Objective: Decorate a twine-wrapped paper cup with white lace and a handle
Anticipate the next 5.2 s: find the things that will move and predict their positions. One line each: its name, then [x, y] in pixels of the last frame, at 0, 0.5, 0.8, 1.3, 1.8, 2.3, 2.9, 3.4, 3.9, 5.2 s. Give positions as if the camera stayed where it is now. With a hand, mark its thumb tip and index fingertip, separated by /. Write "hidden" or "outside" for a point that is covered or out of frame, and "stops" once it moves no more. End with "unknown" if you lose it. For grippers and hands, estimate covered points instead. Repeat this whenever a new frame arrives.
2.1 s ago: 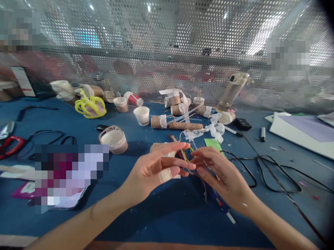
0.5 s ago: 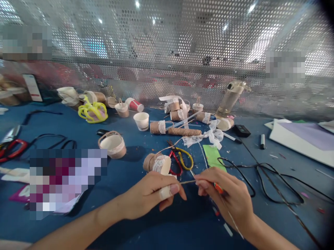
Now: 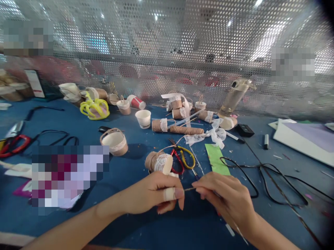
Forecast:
blue hot glue gun: [220, 198] [220, 198] [220, 198] [220, 198] [220, 198] [216, 190] [219, 184] [220, 184] [223, 198] [216, 197]
green paper strip: [217, 159] [217, 159] [217, 159] [217, 159] [217, 159] [217, 159] [217, 159] [217, 159] [209, 160] [198, 203]
twine-wrapped paper cup with white lace: [159, 162] [159, 162] [159, 162] [159, 162] [159, 162] [159, 162] [157, 155] stops
thin twine handle strand: [189, 189] [183, 180] [180, 188] [174, 199] [191, 184] [183, 175] [173, 167] [184, 183] hidden [180, 179]
left hand: [186, 192]/[180, 212] [171, 165]/[177, 182] [181, 171]/[188, 188] [185, 176]/[185, 195] [181, 190]/[186, 202] [172, 181]/[180, 181] [160, 176]/[174, 167] [173, 184]/[178, 185] [160, 174]/[170, 170] [172, 187]/[171, 190]
right hand: [199, 190]/[193, 189] [199, 193]/[197, 188] [190, 205]/[184, 203] [206, 181]/[203, 179] [234, 197]/[211, 182] [234, 202]/[218, 188] [228, 187]/[225, 185] [229, 188]/[224, 184] [235, 206]/[223, 193] [219, 194]/[224, 202]

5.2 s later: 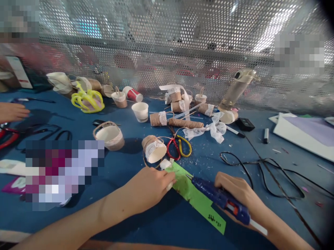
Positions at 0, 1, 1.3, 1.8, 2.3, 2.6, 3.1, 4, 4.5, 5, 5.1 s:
thin twine handle strand: [178, 174] [182, 179] stops
right hand: [218, 189]/[223, 198] [215, 193]/[223, 198] [215, 193]/[222, 198] [215, 193]/[222, 199] [218, 194]/[222, 199] stops

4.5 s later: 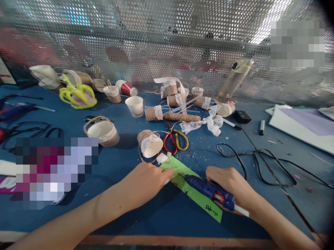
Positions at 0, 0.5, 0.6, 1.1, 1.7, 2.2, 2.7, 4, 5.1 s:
blue hot glue gun: [211, 191] [211, 192] [211, 190] [214, 189] [211, 186] [212, 182] [211, 189] stops
thin twine handle strand: [178, 174] [178, 175] [178, 174] [178, 173] [180, 170] [183, 173] [183, 174] stops
left hand: [163, 177]/[165, 179] [162, 177]/[165, 180] [162, 177]/[165, 180] [166, 176]/[167, 177] [168, 170]/[175, 174] [172, 175]/[176, 181] [176, 177]/[175, 185] [172, 179]/[177, 185] [171, 181]/[178, 185]
right hand: [214, 188]/[219, 189] [213, 187]/[220, 190] [213, 187]/[218, 188] [213, 185]/[219, 187] [226, 190]/[210, 182] [200, 178]/[196, 166] [188, 179]/[187, 174] [191, 176]/[190, 183] [193, 176]/[192, 184]

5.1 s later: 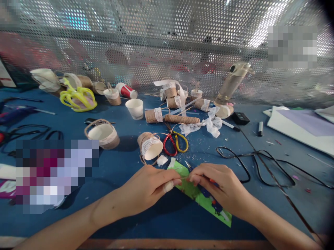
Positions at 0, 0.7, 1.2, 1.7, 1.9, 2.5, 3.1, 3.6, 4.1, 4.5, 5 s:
thin twine handle strand: [185, 178] [184, 179] [187, 180] [185, 180] [187, 181] [185, 181] [187, 180] [188, 181] [187, 177] [186, 179] [165, 178]
left hand: [172, 183]/[179, 187] [173, 182]/[178, 185] [177, 184]/[179, 189] [175, 183]/[179, 186] [173, 184]/[178, 189] [173, 183]/[177, 188] [170, 183]/[178, 186] [170, 183]/[177, 188] [170, 179]/[176, 185] [174, 182]/[181, 185] [161, 155]/[164, 152]
right hand: [194, 178]/[192, 185] [192, 182]/[191, 188] [197, 181]/[196, 192] [194, 183]/[192, 189] [198, 183]/[197, 194] [193, 187]/[192, 190] [197, 181]/[196, 184] [203, 179]/[206, 189] [202, 181]/[204, 171] [198, 182]/[194, 184] [210, 213]/[216, 219]

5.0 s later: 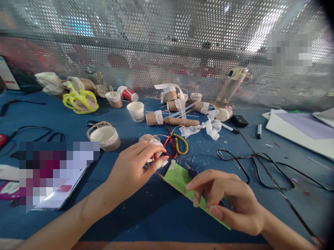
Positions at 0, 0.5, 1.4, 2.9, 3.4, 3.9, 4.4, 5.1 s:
twine-wrapped paper cup with white lace: [150, 142] [154, 149] [182, 153] [207, 142] stops
thin twine handle strand: [166, 178] [171, 187] [172, 202] [186, 174] [186, 175] [187, 179] [191, 188] [189, 192]
left hand: [162, 157]/[165, 154] [149, 146]/[150, 144] [170, 144]/[172, 144] [180, 177]/[188, 184] [180, 174]/[183, 179] [185, 183]/[188, 187] [183, 191]/[193, 192] [182, 191]/[189, 198]
right hand: [210, 213]/[216, 218] [209, 230]/[218, 234] [205, 243]/[208, 246] [195, 186]/[192, 170] [191, 180]/[193, 180] [190, 180]/[194, 185] [189, 196]/[198, 193] [191, 200]/[195, 196]

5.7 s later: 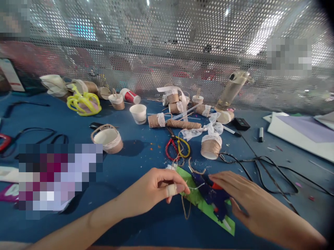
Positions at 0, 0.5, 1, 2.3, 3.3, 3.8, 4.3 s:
blue hot glue gun: [212, 193] [224, 194] [252, 183] [239, 196] [213, 202] [209, 204] [209, 204]
thin twine handle strand: [187, 198] [186, 197] [186, 184] [184, 188] [182, 190] [183, 180] [190, 184]
left hand: [184, 186]/[189, 195] [183, 185]/[188, 194] [180, 176]/[183, 184] [183, 178]/[181, 188] [178, 175]/[183, 184] stops
right hand: [239, 201]/[211, 182] [248, 200]/[225, 186] [230, 178]/[239, 182] [222, 184]/[235, 191] [209, 204]/[198, 193] [183, 182]/[186, 191] [201, 176]/[199, 181]

